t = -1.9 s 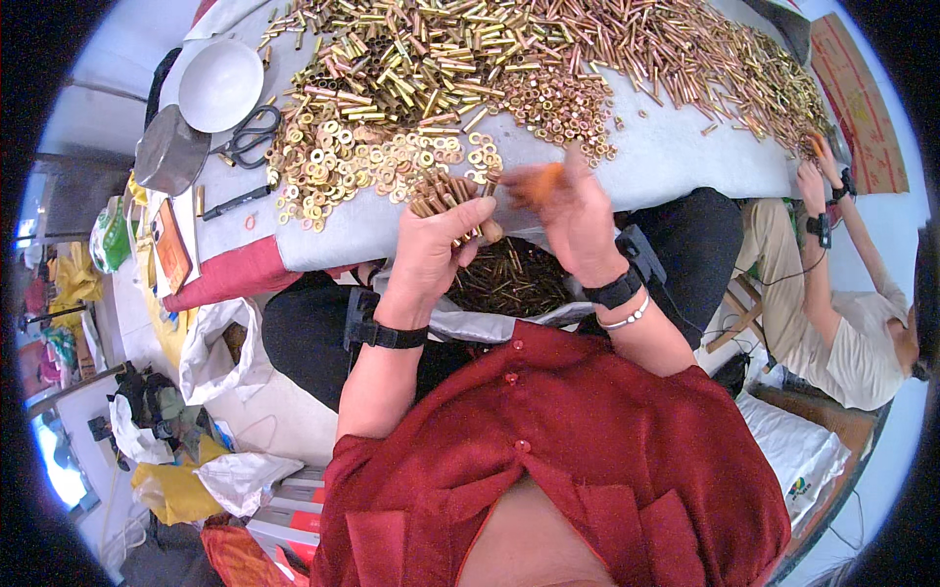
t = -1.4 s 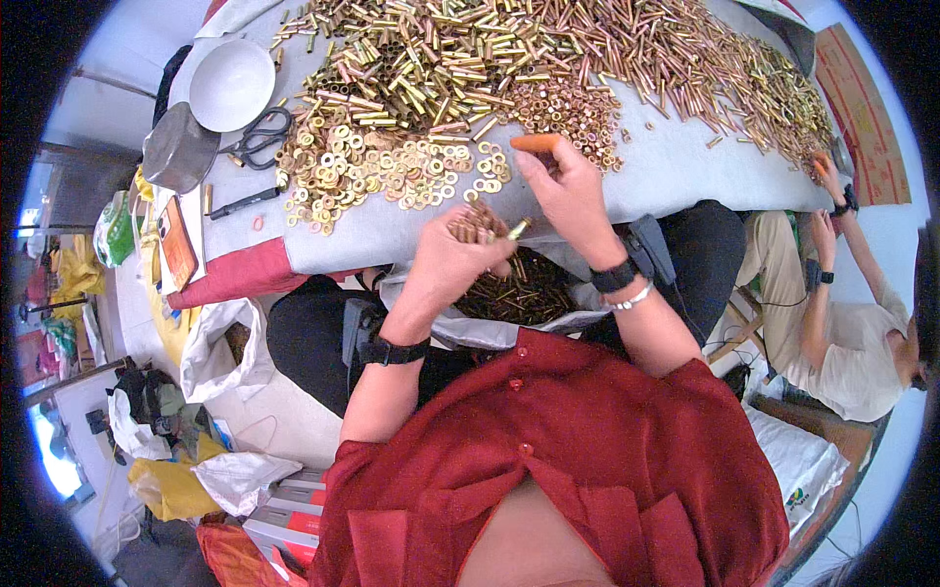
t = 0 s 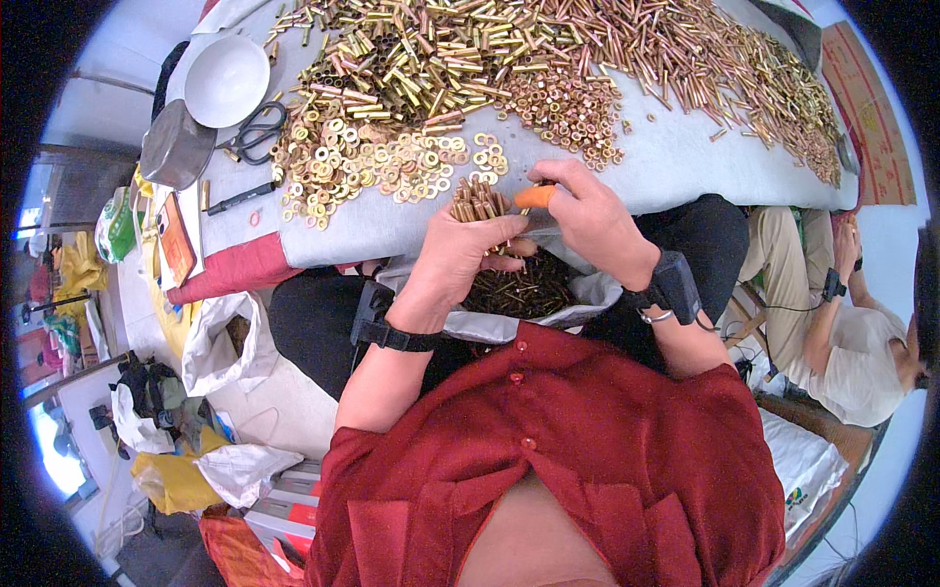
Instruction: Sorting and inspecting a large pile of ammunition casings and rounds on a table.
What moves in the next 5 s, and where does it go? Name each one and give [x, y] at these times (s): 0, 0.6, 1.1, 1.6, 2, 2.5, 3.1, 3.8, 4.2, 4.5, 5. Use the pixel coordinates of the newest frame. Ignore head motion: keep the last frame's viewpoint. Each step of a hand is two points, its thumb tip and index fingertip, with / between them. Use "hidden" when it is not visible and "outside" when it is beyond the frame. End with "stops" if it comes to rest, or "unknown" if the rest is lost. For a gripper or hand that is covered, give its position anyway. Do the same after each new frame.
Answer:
bunch of copper-coloured metal bolts: [477, 204] [451, 193] [459, 193] [476, 185] [474, 178] [485, 186] [491, 185] [489, 187] [484, 183] [485, 182] [495, 189]
brass sleeved bolt: hidden [491, 184] [501, 191] [519, 183] [513, 180] [525, 194] [529, 196] [523, 195] [520, 187] [518, 181] [522, 189]
left hand: [518, 215]/[515, 208] [493, 200]/[486, 190] [502, 201]/[501, 191] [524, 198]/[504, 177] [519, 194]/[498, 179] [528, 209]/[507, 184] [534, 210]/[512, 184] [529, 209]/[509, 185] [525, 201]/[504, 177] [525, 196]/[500, 175] [523, 205]/[507, 181]
right hand: [548, 211]/[531, 194] [497, 163]/[506, 149] [515, 192]/[517, 184] [544, 170]/[544, 158] [552, 141]/[557, 130] [541, 189]/[542, 178] [547, 192]/[541, 179] [540, 189]/[539, 175] [534, 177]/[531, 168] [536, 174]/[528, 161] [534, 184]/[535, 169]

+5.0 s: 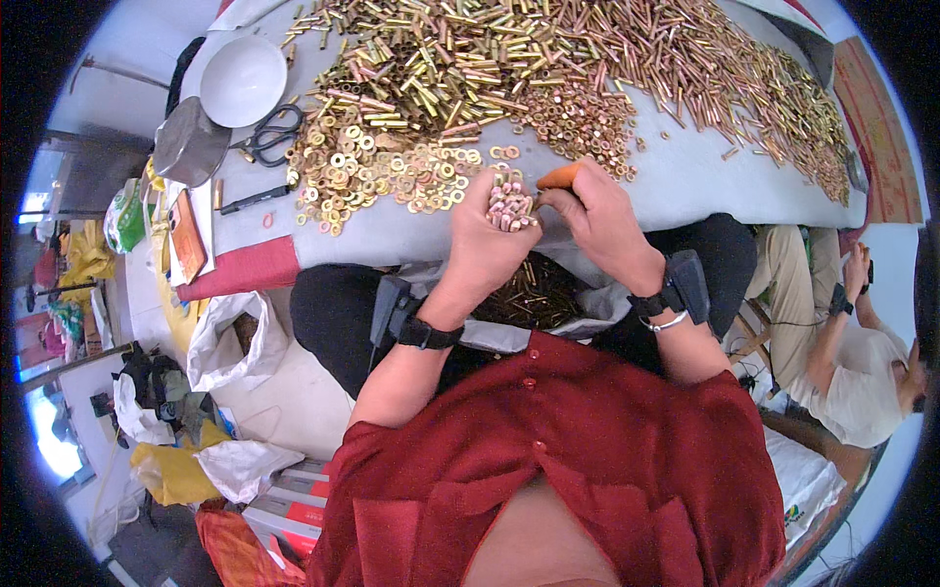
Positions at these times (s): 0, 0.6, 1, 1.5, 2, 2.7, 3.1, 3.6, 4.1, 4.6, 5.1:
bunch of copper-coloured metal bolts: [510, 203] [509, 199] [499, 191] [497, 195] [470, 191] [502, 197] [500, 191] [509, 197] [494, 198] [483, 198] [520, 243]
brass sleeved bolt: [536, 204] [534, 206] [534, 196] [531, 199] [547, 191] [540, 196] [540, 188] [538, 200] [524, 195] [521, 193] [555, 262]
left hand: [537, 219]/[522, 195] [542, 220]/[523, 192] [539, 209]/[514, 181] [539, 212]/[515, 188] [512, 197]/[512, 192] [548, 207]/[539, 193] [547, 207]/[531, 193] [545, 207]/[527, 197] [542, 211]/[526, 197] [529, 210]/[522, 204] [551, 274]/[540, 263]
right hand: [548, 199]/[550, 185] [548, 195]/[558, 181] [549, 184]/[541, 174] [543, 186]/[541, 183] [569, 167]/[555, 163] [551, 185]/[537, 172] [562, 180]/[553, 164] [553, 195]/[558, 181] [542, 186]/[535, 179] [611, 160]/[549, 172] [504, 147]/[501, 140]

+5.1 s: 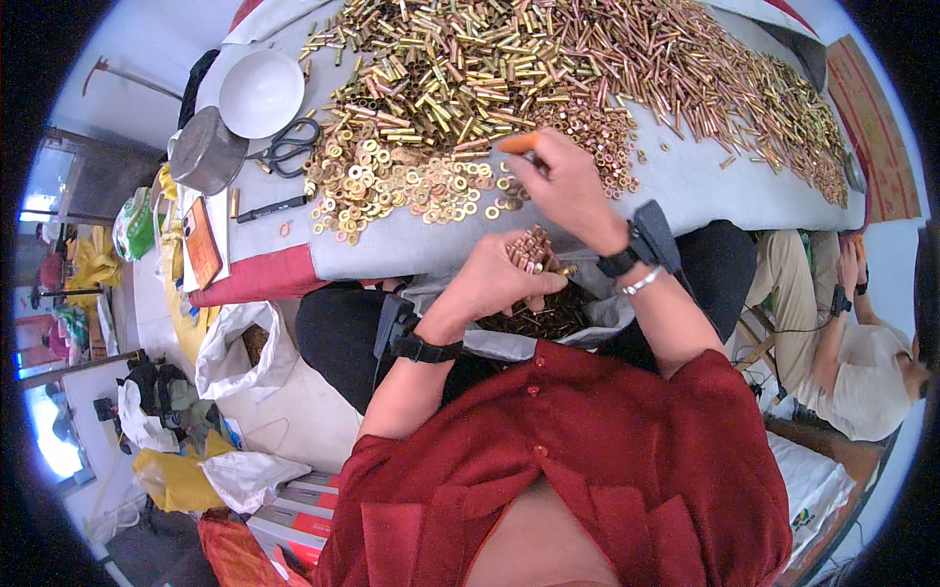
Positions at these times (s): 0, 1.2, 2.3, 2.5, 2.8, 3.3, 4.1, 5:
bunch of copper-coloured metal bolts: [532, 252] [488, 202] [486, 205] [478, 202] [489, 204] [481, 204] [505, 208] [490, 211]
left hand: [562, 282]/[551, 272] [510, 197]/[514, 202] [523, 206]/[520, 205] [515, 202]/[511, 198] [527, 213]/[518, 205] [522, 208]/[512, 198] [545, 218]/[530, 202] [541, 218]/[524, 204]
right hand: [516, 160]/[513, 153] [568, 208]/[557, 187] [535, 167]/[539, 155] [528, 170]/[535, 160] [540, 188]/[543, 179] [540, 173]/[542, 160] [553, 192]/[552, 179] [573, 170]/[537, 181]

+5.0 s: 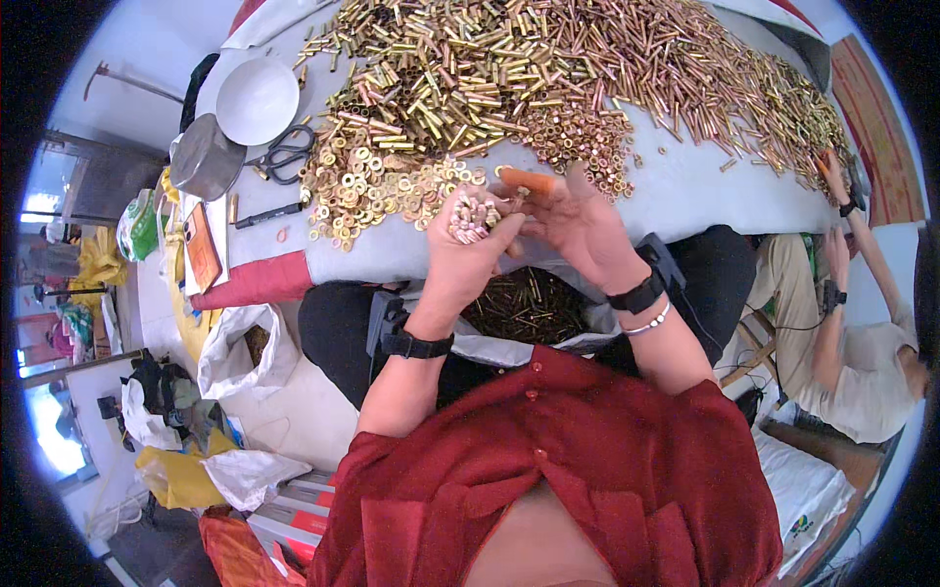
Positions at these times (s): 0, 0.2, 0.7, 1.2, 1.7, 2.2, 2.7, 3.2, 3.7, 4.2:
bunch of copper-coloured metal bolts: [472, 217] [441, 206] [505, 199] [514, 211] [517, 226] [492, 250] [529, 270] [481, 251] [492, 260] [515, 247]
brass sleeved bolt: [517, 201] [525, 203] [542, 208] [559, 213] [540, 231] [521, 248] [547, 255] hidden hidden hidden
left hand: [523, 224]/[505, 209] [495, 208]/[484, 202] [533, 212]/[515, 187] [551, 226]/[536, 213] [544, 240]/[536, 222] [530, 256]/[516, 247] [542, 286]/[523, 273] [503, 256]/[510, 260] [489, 227]/[504, 218] [509, 217]/[518, 220]
right hand: [555, 173]/[519, 185] [569, 155]/[505, 171] [579, 169]/[549, 181] [567, 198]/[559, 196] [542, 221]/[548, 221] [535, 233]/[533, 225] [545, 239]/[560, 242] [472, 158]/[469, 149] [685, 80]/[684, 69] [662, 145]/[652, 134]

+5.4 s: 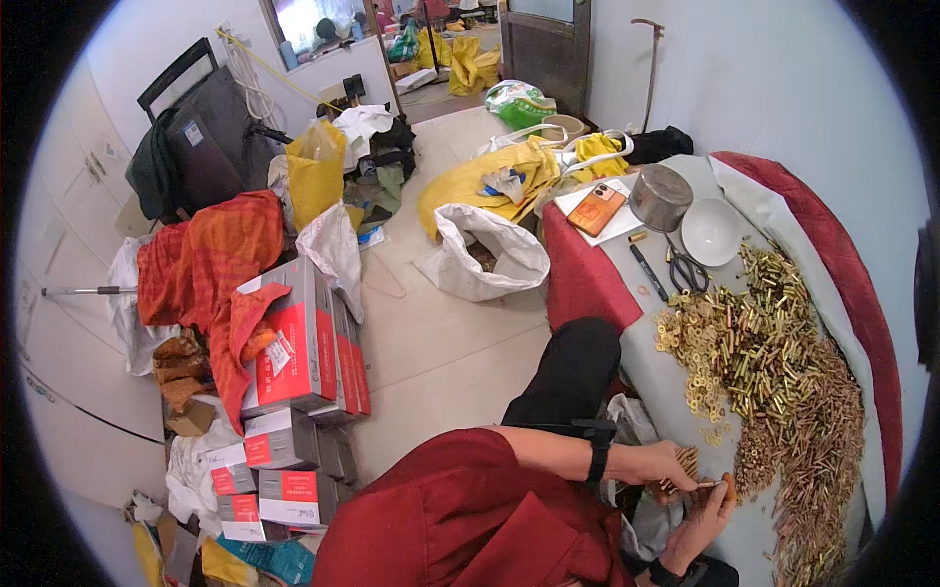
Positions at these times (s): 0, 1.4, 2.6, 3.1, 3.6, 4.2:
bunch of copper-coloured metal bolts: [680, 467] [696, 423] [695, 419] [694, 432] [697, 433] [697, 423]
brass sleeved bolt: [707, 484] hidden [706, 435] [705, 451] [706, 455] [714, 443]
left hand: [693, 484]/[693, 482] [711, 438]/[708, 439] [706, 437]/[702, 432] [700, 452]/[700, 446] [701, 457]/[701, 450] [708, 445]/[706, 444]
right hand: [721, 484]/[723, 473] [722, 455]/[721, 456] [725, 451]/[731, 449] [712, 455]/[715, 456] [718, 452]/[718, 457] [741, 475]/[721, 454]

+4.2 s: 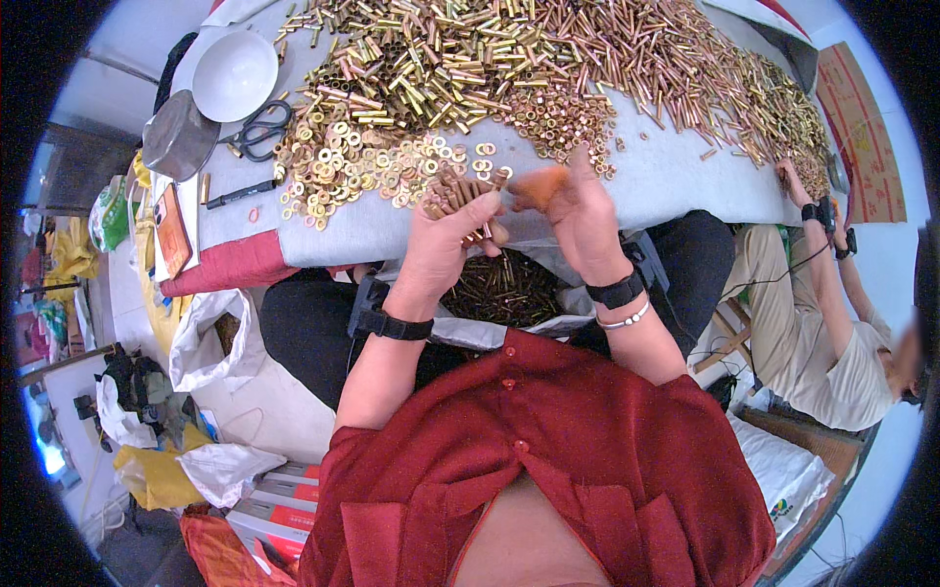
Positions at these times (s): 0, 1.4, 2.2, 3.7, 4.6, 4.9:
bunch of copper-coloured metal bolts: [454, 198] [471, 206] [463, 209] [462, 204] stops
right hand: [575, 161]/[525, 173] [506, 111]/[500, 94] [530, 188]/[511, 175] [504, 190]/[505, 183] [543, 136]/[554, 130] [523, 172]/[523, 148]

